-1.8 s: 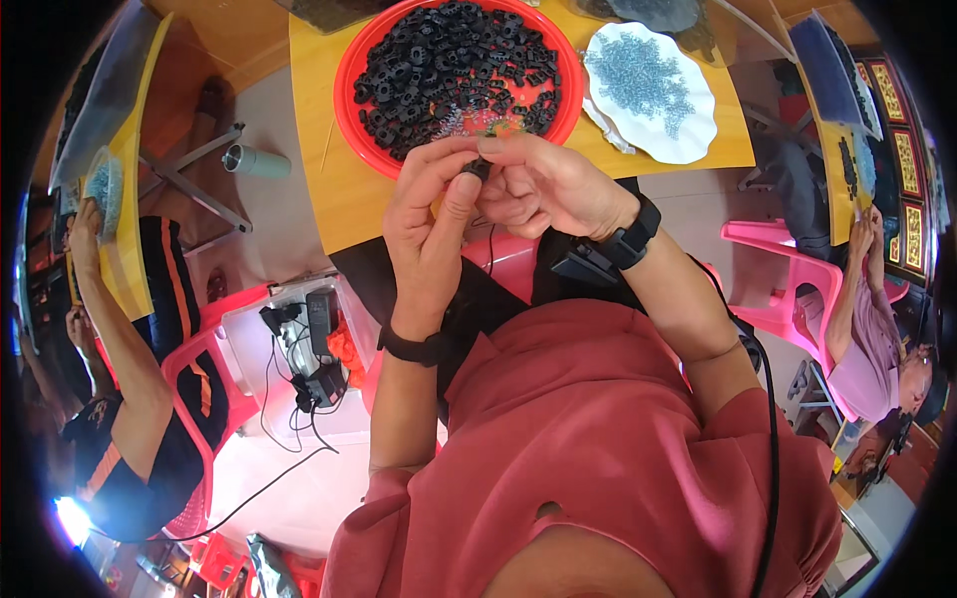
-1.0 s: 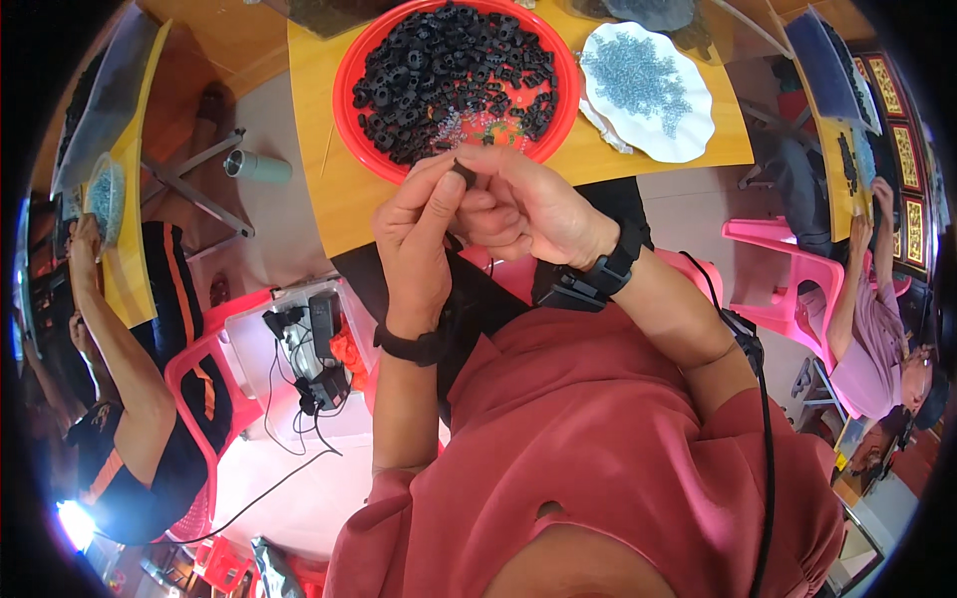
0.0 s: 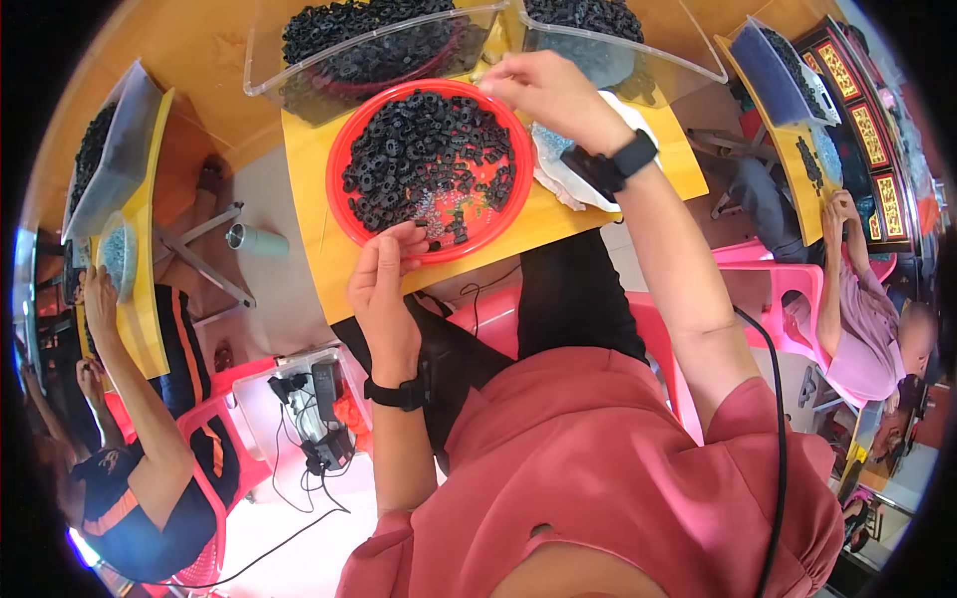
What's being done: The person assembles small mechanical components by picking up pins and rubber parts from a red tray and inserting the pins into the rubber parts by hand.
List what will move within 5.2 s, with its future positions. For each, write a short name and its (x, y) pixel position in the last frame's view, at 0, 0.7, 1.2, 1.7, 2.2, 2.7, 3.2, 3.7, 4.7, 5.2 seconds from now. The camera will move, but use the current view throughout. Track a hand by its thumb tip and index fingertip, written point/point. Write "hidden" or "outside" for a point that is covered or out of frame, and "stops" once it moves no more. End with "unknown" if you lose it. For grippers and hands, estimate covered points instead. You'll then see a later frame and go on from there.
small black rubber part: hidden hidden (402, 231) (401, 234) (415, 230) (424, 219) (429, 214) (438, 228) (421, 211) (372, 211)
left hand: (384, 238)/(409, 226) (398, 235)/(409, 220) (404, 236)/(404, 209) (400, 239)/(403, 216) (413, 237)/(418, 216) (423, 225)/(427, 203) (425, 222)/(425, 204) (436, 228)/(436, 208) (417, 221)/(414, 208) (364, 221)/(363, 201)
right hand: (488, 86)/(492, 85) (454, 136)/(461, 124) (452, 210)/(452, 202) (454, 190)/(464, 182) (457, 183)/(465, 176) (464, 168)/(475, 165) (452, 208)/(459, 211) (451, 220)/(464, 214) (460, 208)/(438, 188) (509, 171)/(508, 165)

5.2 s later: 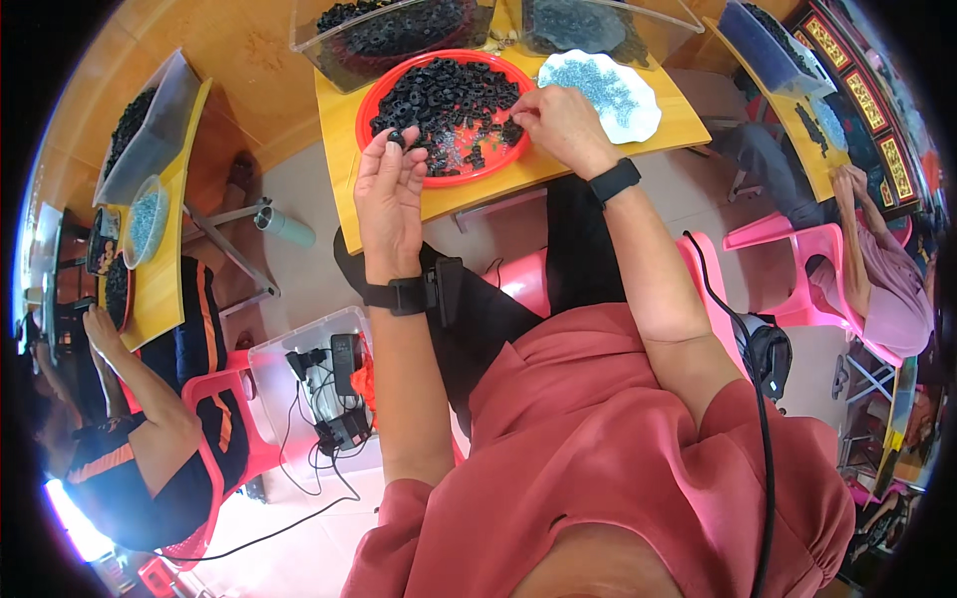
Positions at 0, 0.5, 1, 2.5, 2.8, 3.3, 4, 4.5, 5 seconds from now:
small black rubber part: (396, 139) (396, 139) (419, 140) (442, 143) (453, 146) stops
small dark pin: hidden hidden (461, 112) (456, 126) (462, 134) (472, 142) (469, 147) hidden hidden
left hand: (389, 145)/(389, 132) (389, 145)/(389, 133) (410, 146)/(413, 134) (432, 149)/(436, 135) (443, 151)/(446, 138) (457, 153)/(460, 143) (461, 157)/(461, 149) (454, 153)/(451, 148) (454, 151)/(467, 148)
right hand: (520, 114)/(519, 111) (489, 125)/(486, 124) (469, 117)/(471, 114) (472, 133)/(465, 123) (473, 141)/(469, 133) (482, 146)/(482, 144) (476, 152)/(475, 156) (469, 165)/(469, 136) (470, 160)/(469, 133)

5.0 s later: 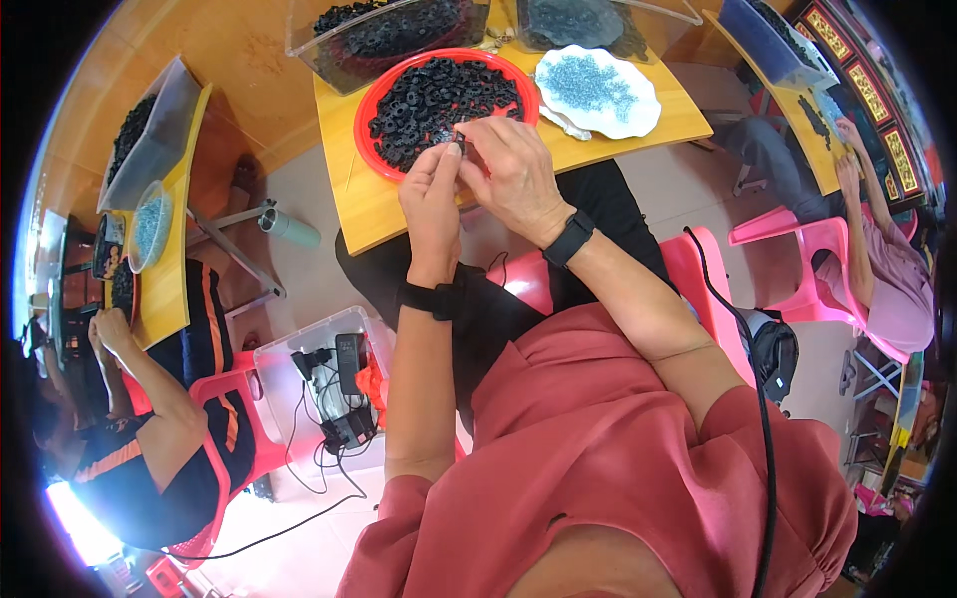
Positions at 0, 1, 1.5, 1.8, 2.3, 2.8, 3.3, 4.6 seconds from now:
left hand: (452, 150)/(465, 147) (409, 146)/(436, 146) (402, 149)/(425, 147) (413, 147)/(431, 144) (442, 140)/(447, 127) (417, 148)/(425, 137) (430, 147)/(436, 128) (444, 152)/(431, 125)
right hand: (468, 158)/(467, 131) outside (495, 70)/(499, 68) (493, 73)/(495, 67) (456, 136)/(450, 132) (501, 128)/(506, 122) (488, 122)/(493, 122) (460, 123)/(454, 114)

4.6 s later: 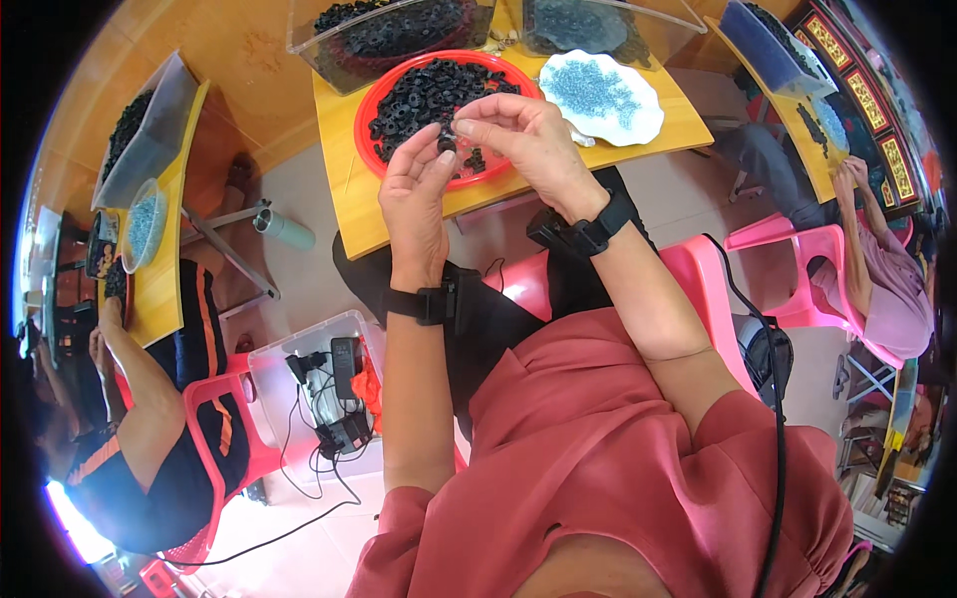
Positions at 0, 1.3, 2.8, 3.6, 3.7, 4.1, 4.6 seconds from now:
small black rubber part: (446, 141) (416, 144) (457, 147) (453, 150) (453, 151) stops
left hand: (447, 156)/(433, 128) (412, 150)/(407, 139) (455, 156)/(453, 140) (451, 155)/(453, 145) (453, 156)/(453, 146) (453, 162)/(452, 155) (451, 162)/(451, 156)
right hand: (465, 127)/(458, 118) (511, 115)/(516, 112) (474, 144)/(471, 145) (467, 144)/(467, 153) (466, 145)/(468, 153) (467, 150)/(469, 161) (464, 154)/(468, 162)

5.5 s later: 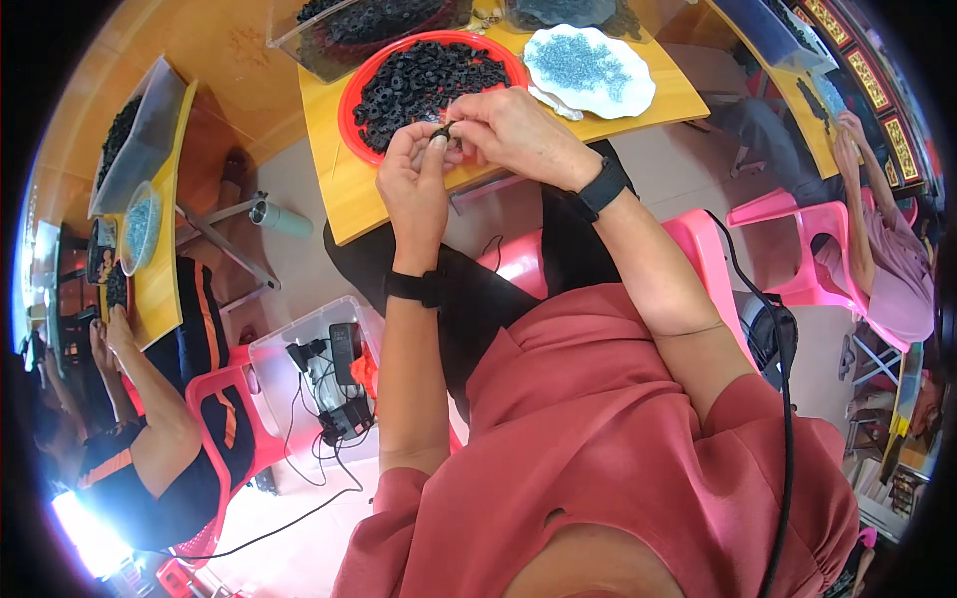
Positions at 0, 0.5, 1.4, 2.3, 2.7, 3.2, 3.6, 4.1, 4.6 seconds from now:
small black rubber part: (440, 133) (448, 137) (450, 138) (452, 132) (458, 130) (445, 128) (451, 126) (469, 134) hidden
left hand: (441, 138)/(441, 130) (450, 142)/(452, 133) (443, 141)/(440, 136) (452, 140)/(454, 134) (460, 138)/(463, 134) (442, 133)/(445, 128) (447, 135)/(448, 124) (467, 140)/(470, 125) (425, 126)/(446, 121)
right hand: (463, 127)/(461, 128) (469, 131)/(470, 134) (454, 158)/(455, 123) (457, 155)/(456, 118) (463, 153)/(457, 119) (456, 150)/(448, 110) (469, 116)/(465, 149) (477, 118)/(497, 152) (474, 201)/(510, 220)

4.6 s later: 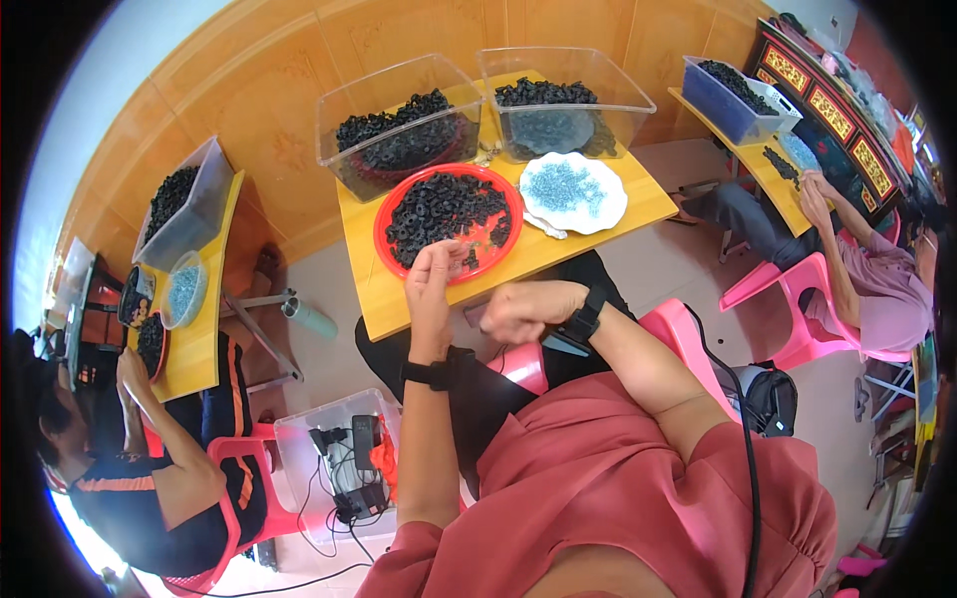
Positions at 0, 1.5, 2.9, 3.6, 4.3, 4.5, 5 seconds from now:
left hand: (444, 249)/(460, 245) (451, 248)/(475, 238) (459, 513)/(467, 469) (576, 469)/(576, 480) (553, 292)/(548, 236) (563, 318)/(560, 262) (558, 367)/(564, 315)
right hand: (482, 309)/(510, 323) (509, 163)/(508, 160) (497, 238)/(493, 221) (501, 235)/(500, 223) (497, 237)/(488, 217) (498, 261)/(491, 235) (511, 342)/(495, 321)

